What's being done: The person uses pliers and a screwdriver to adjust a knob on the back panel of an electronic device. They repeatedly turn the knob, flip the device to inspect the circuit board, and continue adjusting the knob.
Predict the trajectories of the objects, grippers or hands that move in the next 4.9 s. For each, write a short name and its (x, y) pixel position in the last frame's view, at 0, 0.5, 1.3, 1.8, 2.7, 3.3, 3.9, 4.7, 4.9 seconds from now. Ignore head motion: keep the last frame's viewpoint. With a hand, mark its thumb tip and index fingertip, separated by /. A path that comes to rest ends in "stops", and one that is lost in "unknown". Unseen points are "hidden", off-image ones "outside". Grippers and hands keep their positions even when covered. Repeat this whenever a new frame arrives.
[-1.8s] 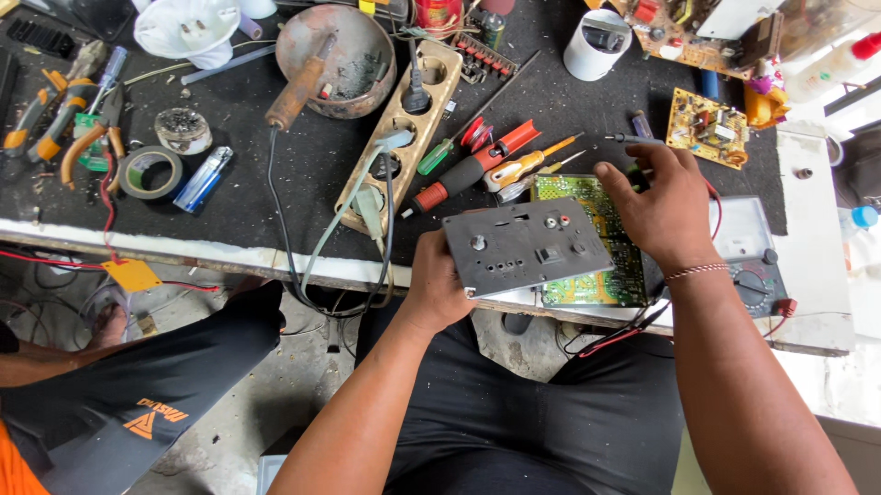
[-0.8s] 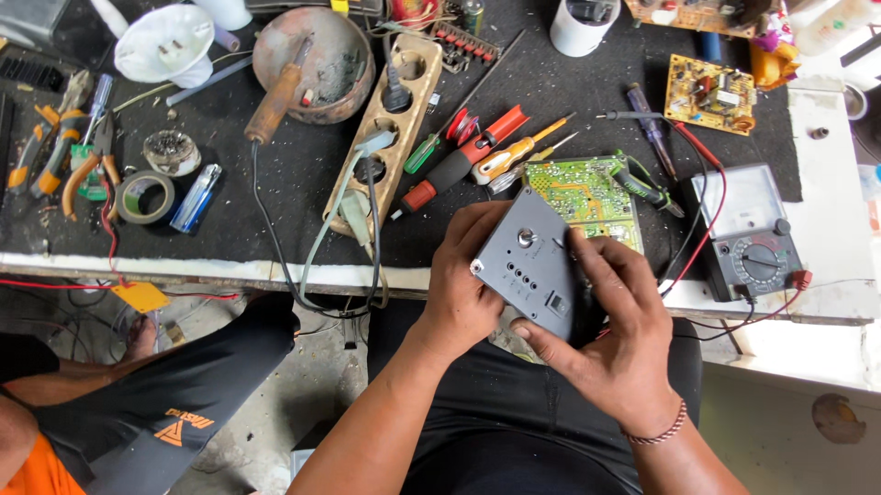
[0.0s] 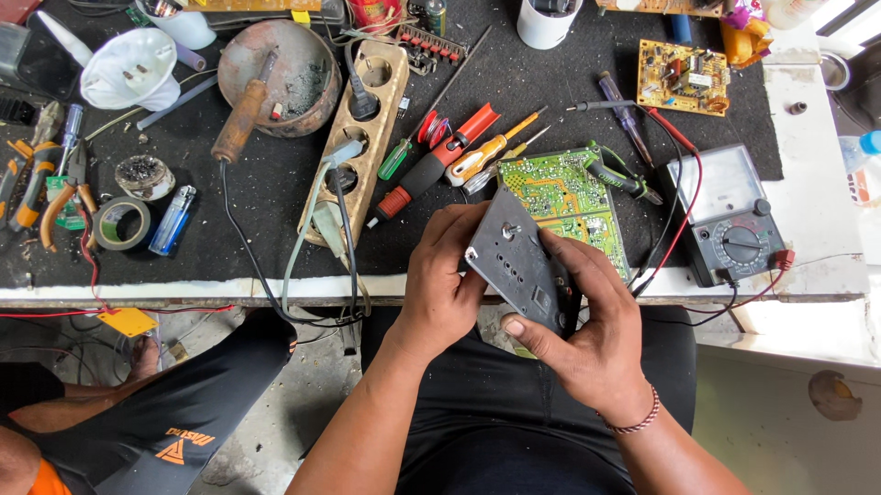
dark gray device panel with attached circuit board: (518, 261) (516, 254) (519, 217) (502, 202) (509, 208) (527, 264) (512, 280) (502, 234) (501, 240)
green and black cutting pliers: (622, 177) (614, 175) (613, 166) (654, 150) (623, 222) (776, 238) (647, 301) (534, 250) (530, 250)
left hand: (490, 249)/(495, 206) (487, 237)/(482, 219) (476, 230)/(466, 216) (462, 224)/(456, 212) (464, 229)/(466, 211) (479, 284)/(469, 227) (481, 311)/(454, 278) (470, 264)/(452, 234) (470, 264)/(457, 229)
right hand: (508, 324)/(546, 235) (610, 193)/(615, 155) (615, 181)/(609, 151) (668, 166)/(685, 128) (629, 245)/(622, 190) (816, 240)/(778, 212) (638, 327)/(626, 261) (548, 278)/(519, 229) (539, 274)/(511, 234)

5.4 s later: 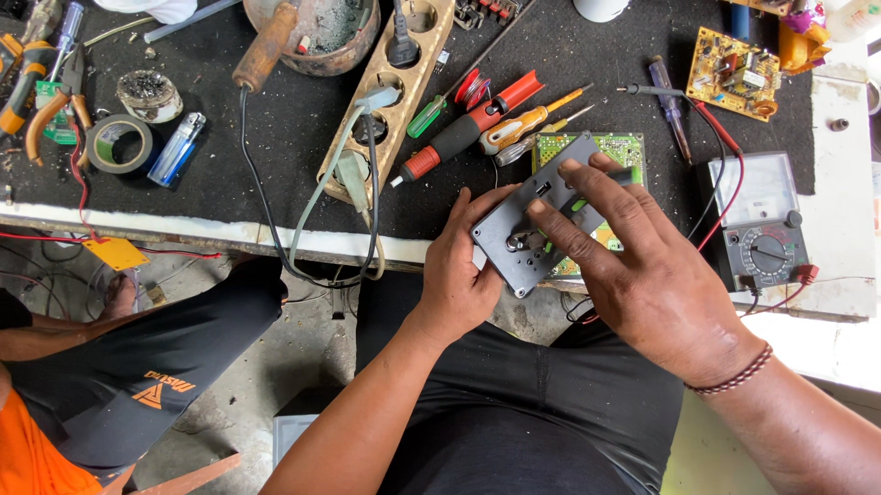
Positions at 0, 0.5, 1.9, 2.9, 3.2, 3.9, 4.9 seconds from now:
green and black cutting pliers: (571, 220) (567, 213) (564, 233) (556, 224) (555, 229) (563, 233) (543, 220)
left hand: (508, 238)/(510, 193) (534, 263)/(525, 198) (532, 246)/(534, 212) (526, 245)/(528, 215) (529, 243)/(529, 216) (529, 242)/(525, 218) (526, 243)/(520, 210)
right hand: (597, 240)/(535, 205) (588, 238)/(534, 207) (638, 274)/(585, 179) (597, 259)/(607, 161) (606, 245)/(593, 172) (603, 245)/(636, 186) (583, 229)/(574, 204)

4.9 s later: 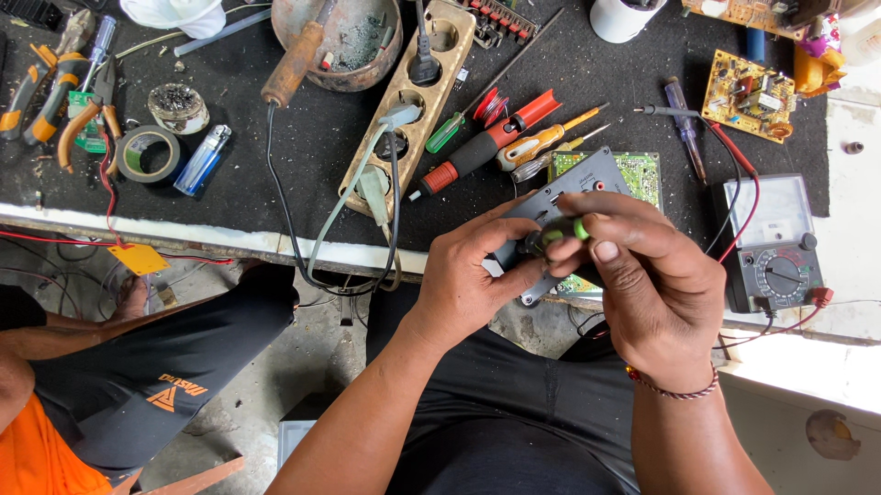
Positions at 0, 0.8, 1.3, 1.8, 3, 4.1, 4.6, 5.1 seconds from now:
dark gray device panel with attached circuit board: (564, 224) (562, 225) (562, 221) (558, 222) (550, 183) (571, 199) (582, 177) (548, 173)
green and black cutting pliers: (562, 242) (558, 251) (553, 238) (557, 239) (613, 230) (658, 252) (664, 258) (654, 255)
left hand: (541, 261)/(537, 229) (538, 264)/(540, 218) (533, 259)/(536, 203) (534, 257)/(533, 230) (568, 271)/(503, 192) (553, 284)/(579, 173) (570, 269)/(558, 185) (579, 263)/(521, 192)
right hand: (602, 252)/(593, 228) (579, 287)/(546, 208) (571, 275)/(549, 201) (586, 256)/(563, 204) (658, 232)/(689, 152) (714, 248)/(721, 188) (719, 263)/(740, 202) (694, 289)/(758, 201)

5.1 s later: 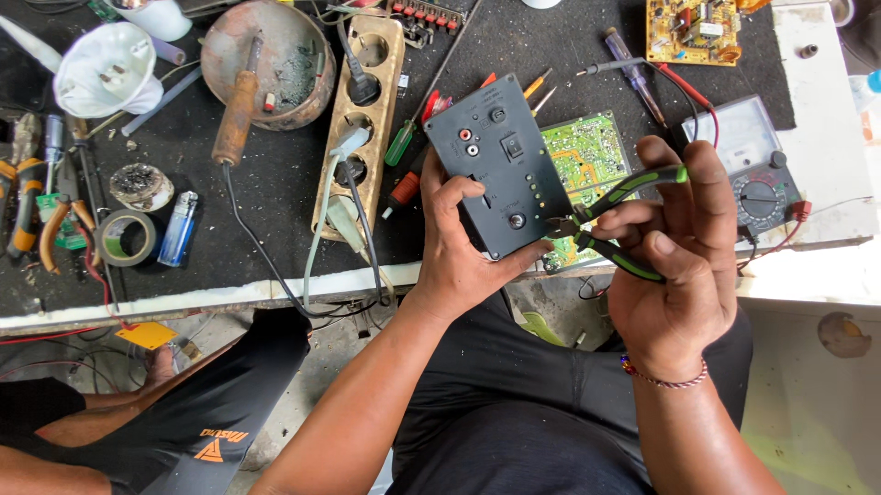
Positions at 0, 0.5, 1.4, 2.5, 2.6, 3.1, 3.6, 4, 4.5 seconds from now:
green and black cutting pliers: (614, 224) (609, 208) (598, 205) (588, 199) (593, 199) (597, 200) (592, 199) (588, 196) (581, 195)
left hand: (550, 243)/(476, 192) (562, 230)/(487, 191) (568, 228)/(500, 192) (562, 223)/(497, 181) (566, 221)/(498, 181) (563, 223)/(494, 183) (561, 221)/(494, 180) (561, 226)/(494, 178) (556, 215)/(491, 175)
right hand: (657, 249)/(698, 151) (647, 235)/(683, 135) (632, 223)/(671, 127) (618, 231)/(646, 138) (625, 225)/(653, 132) (630, 225)/(662, 134) (623, 232)/(659, 137) (617, 227)/(646, 133) (593, 229)/(634, 124)

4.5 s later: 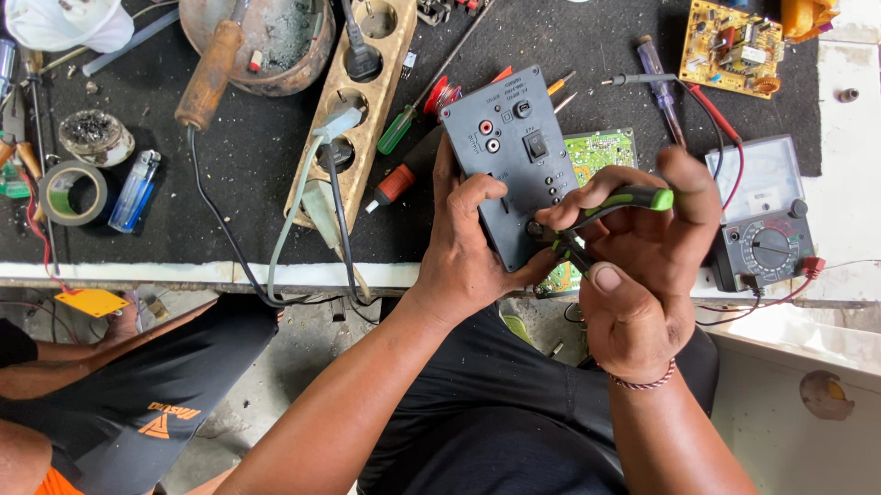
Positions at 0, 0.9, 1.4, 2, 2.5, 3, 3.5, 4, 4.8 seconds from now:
green and black cutting pliers: (592, 232) (609, 227) (603, 232) (604, 223) (603, 222) (600, 224) (603, 220) stops
left hand: (558, 244)/(493, 191) (554, 235)/(513, 174) (554, 238)/(519, 175) (556, 240)/(523, 177) (560, 240)/(523, 175) (559, 239)/(524, 174) (556, 237)/(521, 173) (564, 237)/(523, 176) (558, 238)/(518, 180)
right hand: (600, 274)/(667, 162) (606, 277)/(663, 168) (615, 266)/(700, 171) (629, 253)/(706, 150) (614, 250)/(685, 166) (619, 252)/(677, 178) (625, 248)/(680, 168) (614, 246)/(659, 154) (617, 250)/(660, 161)

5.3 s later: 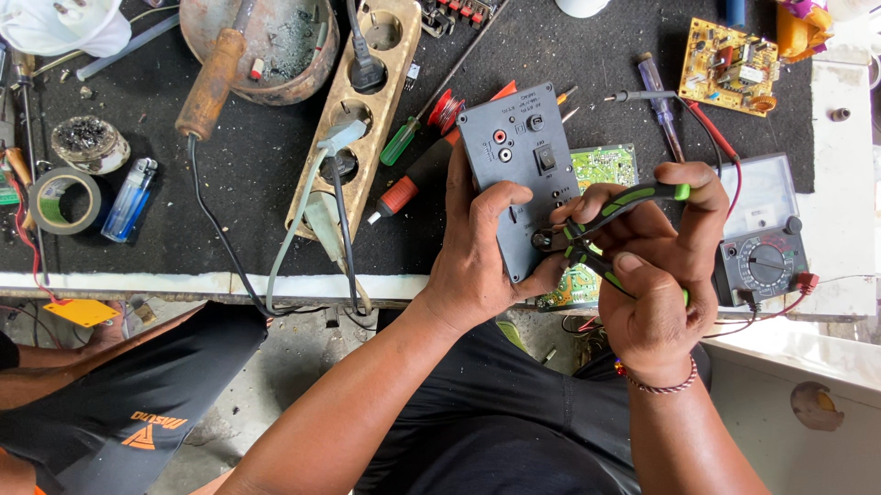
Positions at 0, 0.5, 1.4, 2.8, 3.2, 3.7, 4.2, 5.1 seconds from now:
green and black cutting pliers: (607, 237) (608, 234) (609, 234) (609, 232) (608, 232) (607, 225) (613, 229) (630, 238)
left hand: (563, 257)/(519, 195) (565, 257)/(517, 196) (564, 257)/(517, 194) (565, 256)/(519, 193) (567, 257)/(518, 194) (564, 259)/(519, 191) (572, 265)/(527, 198) (578, 269)/(527, 199)
right hand: (624, 271)/(658, 183) (622, 265)/(658, 182) (626, 258)/(655, 179) (627, 255)/(652, 179) (623, 254)/(647, 176) (618, 238)/(641, 178) (636, 241)/(706, 115) (676, 252)/(721, 159)

